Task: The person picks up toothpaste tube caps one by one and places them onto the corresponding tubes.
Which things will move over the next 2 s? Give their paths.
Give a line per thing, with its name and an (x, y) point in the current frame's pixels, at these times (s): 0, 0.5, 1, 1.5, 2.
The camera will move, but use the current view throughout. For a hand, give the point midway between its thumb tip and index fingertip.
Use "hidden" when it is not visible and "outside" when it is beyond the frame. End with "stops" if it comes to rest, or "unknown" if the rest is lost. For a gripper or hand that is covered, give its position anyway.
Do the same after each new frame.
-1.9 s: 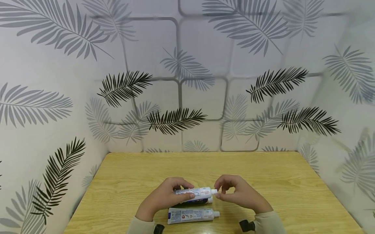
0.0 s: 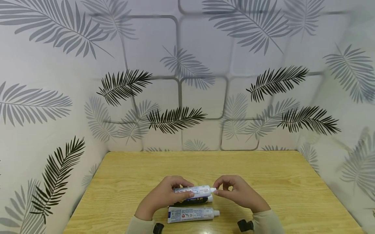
small white toothpaste tube: (193, 192) (193, 189) (191, 186) (190, 184) (189, 188)
white toothpaste cap: (213, 190) (213, 187) (210, 184) (208, 183) (206, 188)
right hand: (213, 184) (214, 180) (216, 178) (217, 175) (221, 175)

